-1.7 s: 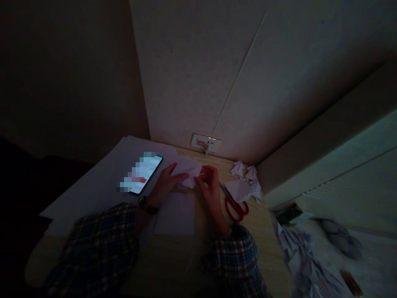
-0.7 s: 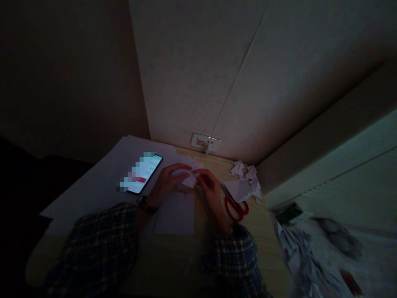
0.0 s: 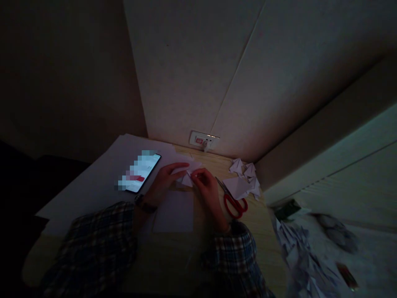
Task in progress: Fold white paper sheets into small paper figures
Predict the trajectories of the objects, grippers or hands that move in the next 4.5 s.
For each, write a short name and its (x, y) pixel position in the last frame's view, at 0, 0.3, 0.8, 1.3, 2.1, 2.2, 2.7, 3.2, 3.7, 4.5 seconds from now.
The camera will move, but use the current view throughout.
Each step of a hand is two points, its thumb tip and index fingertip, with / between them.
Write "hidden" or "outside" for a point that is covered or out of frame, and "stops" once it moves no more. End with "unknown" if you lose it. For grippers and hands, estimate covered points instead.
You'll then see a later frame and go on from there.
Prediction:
left hand: (190, 172)/(189, 166) (190, 171)/(188, 166) (189, 172)/(188, 170) (188, 173)/(184, 172) (186, 169)/(185, 167) (185, 169)/(185, 167) (187, 170)/(186, 167) (188, 171)/(186, 169) (188, 172)/(187, 170) (189, 176)/(186, 165)

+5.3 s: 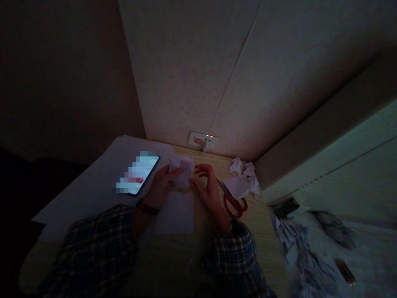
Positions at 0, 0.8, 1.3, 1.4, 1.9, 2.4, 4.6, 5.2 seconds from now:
white origami paper in progress: (182, 173) (189, 181) (189, 182) (188, 184) (189, 185) (189, 184) (187, 180) (188, 192)
left hand: (186, 168)/(182, 168) (193, 178)/(190, 175) (193, 181)/(192, 175) (193, 181)/(192, 176) (196, 180)/(189, 182) (194, 180)/(188, 182) (192, 177)/(188, 175) (195, 190)/(189, 190)
right hand: (192, 178)/(197, 168) (197, 174)/(199, 175) (196, 173)/(199, 179) (196, 173)/(199, 179) (194, 174)/(198, 176) (195, 174)/(197, 181) (194, 176)/(195, 178) (191, 179)/(197, 173)

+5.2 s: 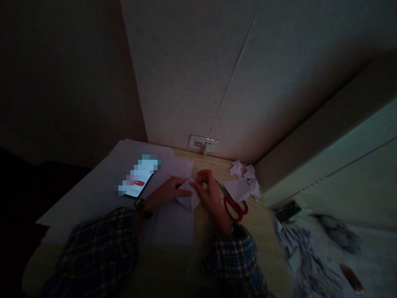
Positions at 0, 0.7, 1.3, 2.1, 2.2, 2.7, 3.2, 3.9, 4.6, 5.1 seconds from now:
white origami paper in progress: (189, 195) (183, 173) (185, 175) (188, 176) (188, 178) (189, 179) (190, 179) (191, 181) (186, 179) (186, 182)
right hand: (192, 181)/(197, 175) (190, 183)/(191, 175) (196, 180)/(194, 183) (199, 176)/(199, 179) (198, 176)/(199, 179) (198, 176)/(200, 177) (200, 174)/(204, 178) (201, 175)/(204, 178) (193, 176)/(196, 183) (195, 177)/(194, 178)

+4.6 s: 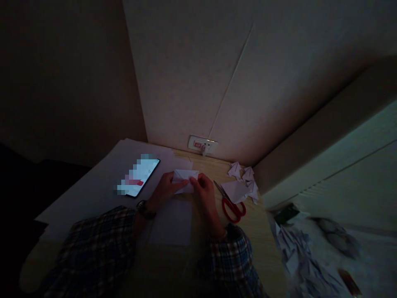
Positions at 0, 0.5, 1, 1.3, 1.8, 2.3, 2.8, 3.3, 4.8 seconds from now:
left hand: (192, 180)/(187, 181) (191, 184)/(187, 184) (190, 181)/(187, 173) (192, 183)/(189, 176) (194, 185)/(193, 180) (194, 179)/(189, 175) (192, 176)/(186, 175) stops
right hand: (192, 176)/(195, 183) (194, 177)/(193, 179) (196, 177)/(195, 173) (192, 180)/(190, 177) (197, 182)/(194, 186) (192, 178)/(194, 176) (198, 175)/(200, 178) (197, 175)/(201, 176) (197, 175)/(195, 184)

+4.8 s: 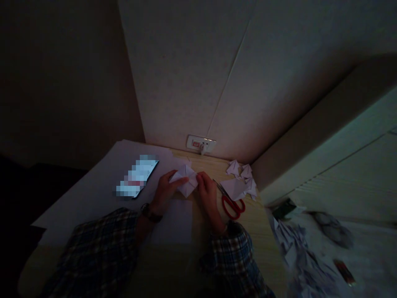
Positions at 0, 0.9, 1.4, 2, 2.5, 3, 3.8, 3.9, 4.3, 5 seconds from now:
left hand: (192, 177)/(186, 177) (189, 178)/(187, 171) (190, 179)/(188, 169) (186, 170)/(191, 178) (191, 179)/(186, 179) (188, 173)/(185, 177) (190, 173)/(185, 175) (190, 173)/(185, 175) (187, 172)/(185, 178) (182, 171)/(180, 178)
right hand: (197, 174)/(195, 184) (198, 178)/(193, 173) (194, 180)/(192, 180) (199, 175)/(199, 176) (193, 177)/(194, 179) (194, 175)/(198, 175) (195, 177)/(194, 179) (194, 177)/(194, 179) (195, 178)/(191, 177) (191, 182)/(183, 178)

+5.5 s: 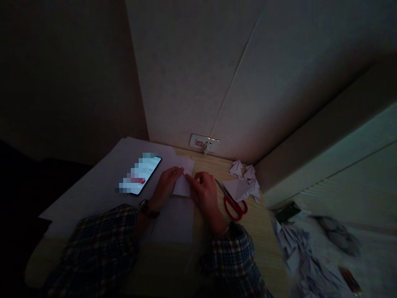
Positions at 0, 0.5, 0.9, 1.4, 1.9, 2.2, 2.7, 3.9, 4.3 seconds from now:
white origami paper in progress: (182, 185) (183, 181) (184, 181) (186, 180) (182, 179) (183, 183) (186, 182) (191, 180) (190, 179)
left hand: (184, 169)/(181, 175) (183, 168)/(182, 174) (182, 168)/(182, 173) (191, 171)/(184, 173) (181, 167)/(174, 175) (182, 168)/(177, 177) (193, 175)/(188, 173) (193, 177)/(187, 171) (188, 172)/(185, 175)
right hand: (190, 182)/(183, 175) (192, 176)/(192, 177) (190, 177)/(194, 182) (192, 175)/(196, 183) (192, 176)/(195, 184) (191, 177)/(194, 185) (192, 176)/(195, 181) (196, 175)/(197, 178) (193, 175)/(192, 178)

